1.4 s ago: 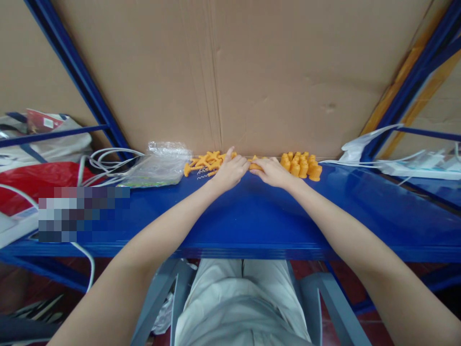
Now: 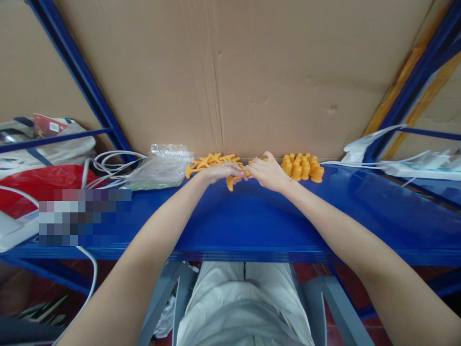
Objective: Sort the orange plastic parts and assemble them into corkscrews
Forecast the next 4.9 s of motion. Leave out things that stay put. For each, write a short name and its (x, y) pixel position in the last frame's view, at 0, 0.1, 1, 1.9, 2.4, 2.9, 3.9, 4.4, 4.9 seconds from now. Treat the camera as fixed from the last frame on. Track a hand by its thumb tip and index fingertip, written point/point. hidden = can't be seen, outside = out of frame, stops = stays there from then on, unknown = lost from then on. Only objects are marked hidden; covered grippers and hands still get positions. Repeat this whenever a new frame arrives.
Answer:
orange corkscrew sleeve: (251, 171) (252, 171) (292, 171) (286, 173) (286, 175) (286, 175) hidden hidden hidden
orange T-handle with metal spiral: (233, 180) (233, 180) (224, 151) (238, 167) (242, 169) (245, 170) hidden hidden hidden
orange corkscrew sleeve: hidden hidden (257, 163) (257, 163) (257, 163) (257, 152) (269, 155) (262, 166) (259, 167)
orange T-handle with metal spiral: hidden hidden (273, 170) (273, 170) (273, 170) (272, 167) (259, 158) (252, 167) (248, 169)
left hand: (248, 174)/(245, 183) (248, 171)/(244, 183) (231, 151)/(232, 149) (240, 165)/(241, 162) (253, 171)/(253, 173) (251, 152)/(252, 156) (263, 158)/(266, 155) (255, 166)/(260, 165) (245, 171)/(251, 171)
right hand: (250, 171)/(245, 173) (251, 170)/(245, 172) (286, 167)/(290, 169) (284, 171)/(289, 166) (283, 164)/(288, 162) (281, 164)/(284, 163) (267, 143)/(253, 151) (260, 158)/(255, 163) (258, 167)/(254, 164)

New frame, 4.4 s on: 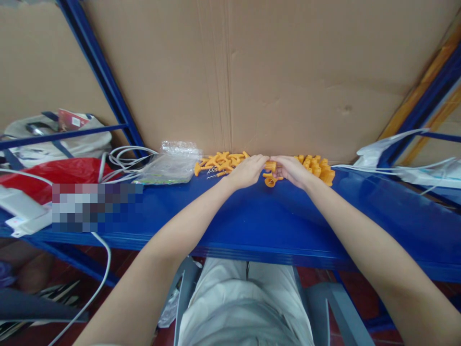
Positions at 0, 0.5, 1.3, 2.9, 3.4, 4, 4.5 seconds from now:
orange corkscrew sleeve: (271, 166) (267, 168) (269, 167) (316, 164) hidden hidden hidden
orange T-handle with metal spiral: (260, 167) (256, 168) (259, 169) hidden (254, 160) hidden hidden
orange corkscrew sleeve: (270, 181) (270, 181) (270, 181) (270, 181) (269, 181) (270, 165) (265, 163)
orange T-handle with metal spiral: (283, 173) (283, 173) (283, 173) (283, 173) (283, 170) (254, 169) (254, 167)
left hand: (263, 166)/(268, 165) (253, 171)/(259, 171) (260, 171)/(259, 175) unknown
right hand: (268, 158)/(264, 163) (266, 167)/(262, 164) (267, 170)/(265, 168) (311, 161)/(314, 160) (273, 177)/(264, 178) (257, 168)/(258, 161) (266, 152)/(263, 155)

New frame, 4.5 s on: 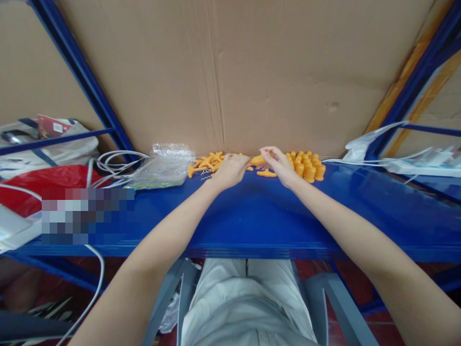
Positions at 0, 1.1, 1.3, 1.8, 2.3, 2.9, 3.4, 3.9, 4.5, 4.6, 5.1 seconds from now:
orange corkscrew sleeve: (258, 161) (258, 164) (258, 164) (263, 171) stops
left hand: (248, 164)/(249, 166) (249, 167)/(248, 170) (251, 167)/(247, 172) (253, 174)/(254, 173) (252, 172)/(252, 173) (253, 171)/(252, 177) (253, 172)/(253, 179) (254, 173)/(252, 175) (254, 172)/(254, 179) stops
right hand: (259, 151)/(256, 153) (258, 166)/(254, 164) (258, 165)/(253, 163) (255, 176)/(254, 174) (255, 172)/(255, 172) (257, 170)/(254, 169) (257, 171)/(254, 170) (259, 172)/(257, 170) stops

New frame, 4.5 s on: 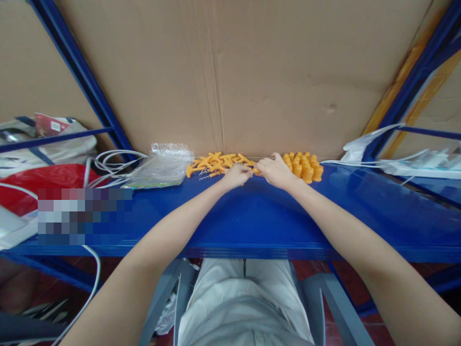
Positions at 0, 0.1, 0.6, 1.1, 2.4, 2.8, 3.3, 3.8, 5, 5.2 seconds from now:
orange corkscrew sleeve: (259, 170) (259, 170) (260, 170) (260, 169) (298, 175) (297, 175) (297, 175) (297, 176) hidden hidden
orange T-handle with metal spiral: (247, 173) (247, 173) (247, 173) (247, 170) (237, 155) (241, 157) (245, 162) hidden hidden hidden
orange T-handle with metal spiral: (263, 174) (263, 174) (263, 174) (263, 174) (263, 174) (263, 174) (263, 174) (267, 174) (249, 164) (249, 164)
left hand: (252, 172)/(252, 179) (252, 173)/(252, 180) (252, 172)/(251, 180) (249, 169)/(247, 172) (238, 157)/(243, 157) (243, 161)/(245, 158) (251, 163)/(250, 161) (273, 177)/(267, 176) (248, 166)/(250, 167) (248, 167)/(251, 165)
right hand: (260, 169)/(255, 170) (260, 169)/(255, 170) (259, 171)/(255, 170) (259, 169)/(256, 167) (294, 174)/(296, 168) (294, 173)/(296, 165) (294, 171)/(296, 164) (296, 155)/(298, 157) (261, 165)/(259, 162) (258, 167)/(257, 163)

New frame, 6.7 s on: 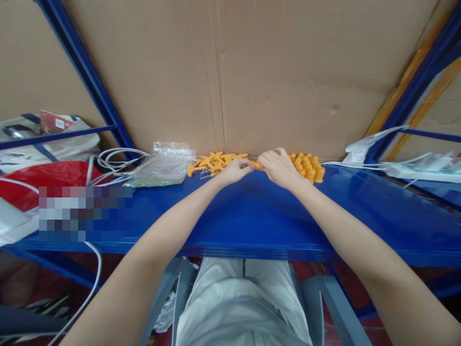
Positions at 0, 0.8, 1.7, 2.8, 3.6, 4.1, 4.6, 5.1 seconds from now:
orange corkscrew sleeve: (259, 166) (260, 168) (288, 150) (291, 179) stops
orange T-handle with metal spiral: (246, 165) (248, 169) (236, 173) (238, 165) (257, 157) (258, 162) stops
left hand: (255, 166)/(251, 173) (250, 171)/(250, 172) (250, 168)/(245, 172) (246, 166)/(247, 165) (258, 163)/(259, 161) (260, 170)/(261, 160) (257, 166)/(258, 159) (236, 165)/(239, 166)
right hand: (263, 164)/(256, 165) (258, 170)/(254, 165) (286, 151)/(286, 147) (287, 175)/(289, 169) (290, 157)/(294, 159) stops

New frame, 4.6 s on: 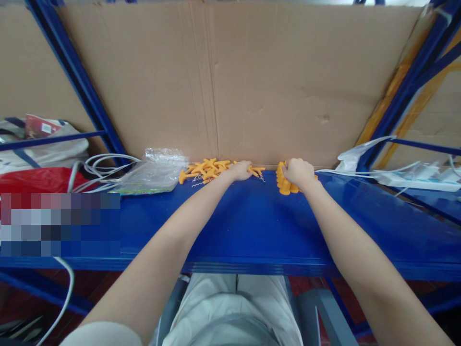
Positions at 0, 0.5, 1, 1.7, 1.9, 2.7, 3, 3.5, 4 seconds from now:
orange corkscrew sleeve: (285, 185) (285, 185) (286, 185) (286, 186) (285, 185) (263, 183) stops
left hand: (251, 173)/(253, 166) (229, 172)/(233, 173) (229, 178)/(233, 179) (223, 162)/(224, 163) (227, 161)/(226, 165) (232, 184)/(239, 182) (233, 182)/(236, 179) stops
right hand: (284, 166)/(287, 168) (283, 167)/(286, 169) (282, 169)/(286, 170) (283, 172)/(286, 171) (281, 175)/(284, 172) (259, 191)/(261, 190) (264, 187)/(261, 182) (270, 189)/(265, 189) (264, 189)/(259, 186)

